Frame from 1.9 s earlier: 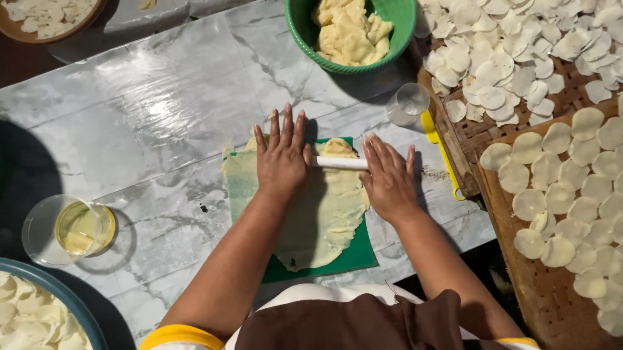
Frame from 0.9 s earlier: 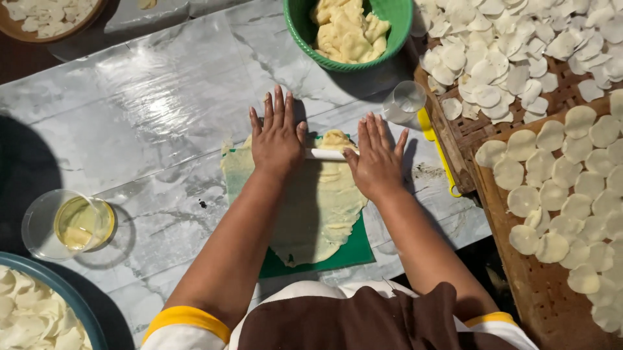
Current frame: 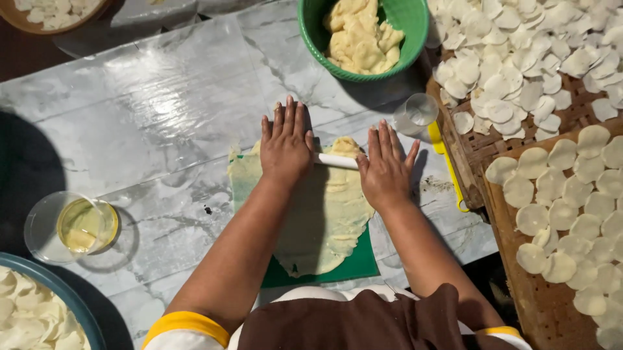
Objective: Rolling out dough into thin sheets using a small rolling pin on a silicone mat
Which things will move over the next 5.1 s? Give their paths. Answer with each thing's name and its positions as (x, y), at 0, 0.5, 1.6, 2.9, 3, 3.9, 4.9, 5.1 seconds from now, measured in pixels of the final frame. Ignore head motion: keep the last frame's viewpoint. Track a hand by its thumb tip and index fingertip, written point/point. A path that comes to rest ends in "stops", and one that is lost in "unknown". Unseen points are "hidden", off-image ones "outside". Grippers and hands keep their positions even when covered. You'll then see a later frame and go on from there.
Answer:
white rolling pin: (337, 160) (342, 156) (338, 154) (336, 162) (335, 155) (335, 190) (337, 228) (336, 215)
left hand: (312, 134)/(300, 104) (308, 136)/(299, 104) (305, 137)/(292, 104) (305, 152)/(292, 121) (305, 135)/(290, 105) (301, 174)/(287, 141) (309, 215)/(295, 182) (306, 191)/(290, 159)
right hand: (359, 155)/(373, 131) (367, 170)/(374, 141) (348, 162)/(371, 131) (349, 185)/(373, 149) (347, 165)/(371, 131) (356, 186)/(373, 157) (358, 212)/(369, 185) (357, 193)/(369, 163)

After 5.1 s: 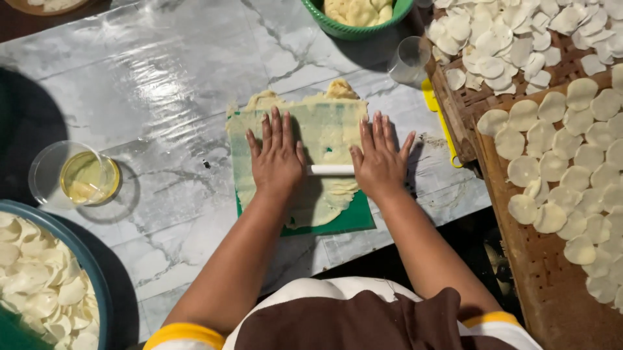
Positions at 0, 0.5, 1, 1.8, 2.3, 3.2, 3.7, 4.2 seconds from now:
white rolling pin: (331, 169) (329, 169) (334, 194) (339, 198) (334, 173) (342, 198) (334, 178) (346, 206)
left hand: (302, 145)/(286, 113) (302, 139)/(282, 109) (302, 192)/(290, 162) (308, 200)/(292, 173) (308, 147)/(287, 118) (331, 224)/(310, 181) (313, 153)/(286, 123) (317, 217)/(322, 187)
right hand: (351, 147)/(363, 118) (349, 147)/(362, 120) (364, 203)/(363, 187) (376, 204)/(369, 188) (352, 151)/(363, 122) (358, 216)/(362, 187) (356, 166)/(362, 139) (356, 97)/(357, 77)

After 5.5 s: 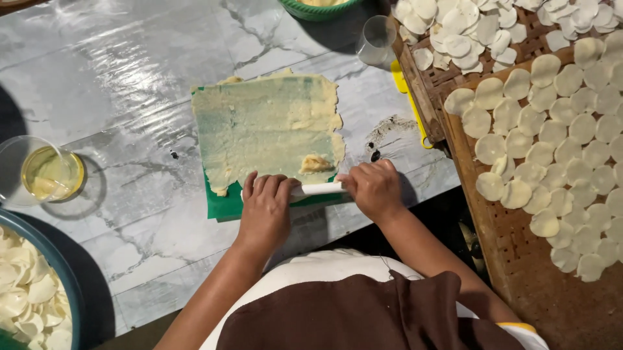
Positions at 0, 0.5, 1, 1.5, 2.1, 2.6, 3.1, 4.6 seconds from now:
white rolling pin: (319, 189) (317, 165) (321, 166) (325, 170) (321, 178) (319, 178) (320, 180) (316, 153)
left hand: (286, 196)/(296, 183) (286, 166)/(288, 140) (290, 147)/(275, 117) (295, 159)/(281, 129) (290, 160)/(272, 131) (283, 156)/(263, 128) (287, 164)/(269, 134) (286, 135)/(275, 104)
right hand: (338, 177)/(357, 184) (343, 155)/(353, 159) (353, 155)/(354, 133) (347, 178)/(350, 156) (349, 188)/(345, 168) (342, 179)/(346, 153) (347, 187)/(347, 169) (336, 163)/(337, 142)

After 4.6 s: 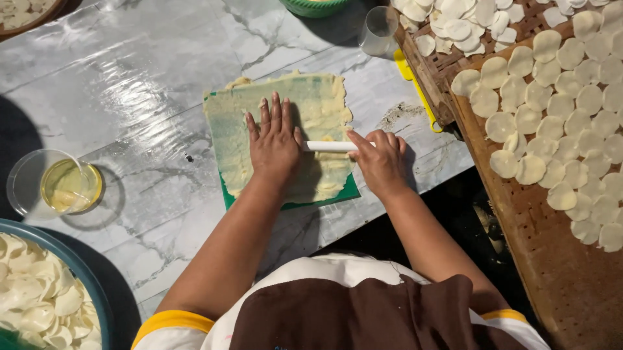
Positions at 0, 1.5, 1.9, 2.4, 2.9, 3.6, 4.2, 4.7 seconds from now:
white rolling pin: (329, 146) (330, 164) (326, 157) (327, 171) (328, 169) (336, 148) (329, 149) (331, 165)
left hand: (299, 130)/(285, 100) (301, 144)/(289, 113) (297, 130)/(278, 100) (297, 134)/(277, 103) (302, 145)/(287, 117) (306, 139)/(294, 107) (303, 126)/(291, 93) (302, 138)/(286, 107)
right hand: (349, 154)/(350, 133) (356, 170)/(353, 154) (349, 137)/(366, 116) (350, 141)/(367, 116) (349, 146)/(365, 120) (368, 155)/(361, 135) (345, 126)/(358, 102) (349, 144)/(359, 118)

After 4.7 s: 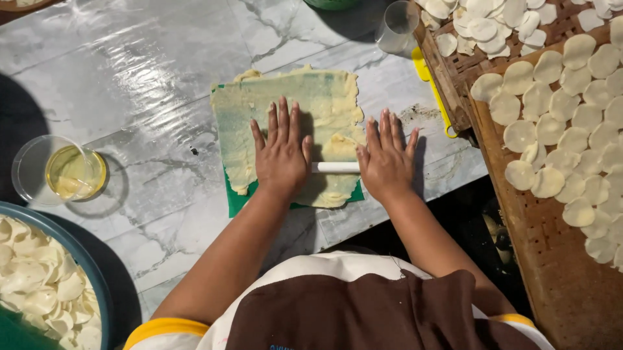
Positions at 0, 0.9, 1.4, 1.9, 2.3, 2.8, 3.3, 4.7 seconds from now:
white rolling pin: (338, 167) (347, 175) (351, 148) (349, 135) (346, 152) (349, 156) (345, 130) (340, 144)
left hand: (309, 138)/(295, 105) (318, 165)/(308, 128) (309, 134)/(299, 102) (311, 113)/(298, 81) (311, 132)/(300, 99) (310, 150)/(301, 117) (312, 101)/(302, 66) (310, 98)/(296, 59)
right hand: (357, 146)/(369, 120) (380, 184)/(375, 164) (356, 165)/(368, 132) (359, 137)/(369, 106) (359, 160)/(370, 129) (351, 176)/(371, 142) (369, 138)/(363, 124) (361, 115)/(377, 89)

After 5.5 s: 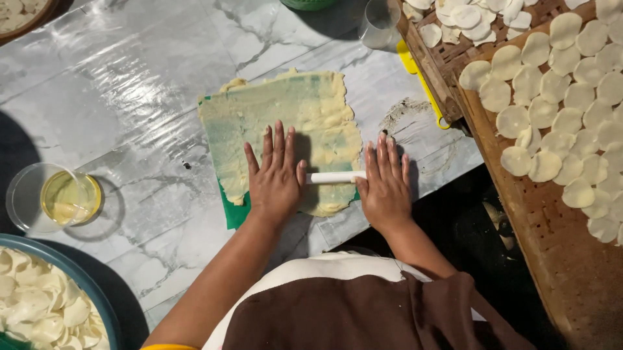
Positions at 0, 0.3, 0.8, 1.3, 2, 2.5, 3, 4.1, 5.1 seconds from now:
white rolling pin: (338, 177) (343, 183) (332, 118) (323, 127) (329, 126) (318, 99) (315, 83) (329, 159) (327, 199)
left hand: (303, 162)/(291, 128) (304, 177)/(296, 142) (295, 105)/(283, 72) (295, 95)/(280, 60) (300, 131)/(282, 102) (285, 84)/(268, 50) (282, 62)/(256, 28) (302, 137)/(280, 104) (290, 194)/(275, 162)
right hand: (356, 175)/(368, 144) (368, 190)/(367, 171) (347, 131)/(360, 94) (336, 113)/(345, 84) (334, 149)/(343, 113) (331, 103)/(336, 70) (314, 82)/(332, 44) (345, 140)/(358, 110) (348, 207)/(352, 174)

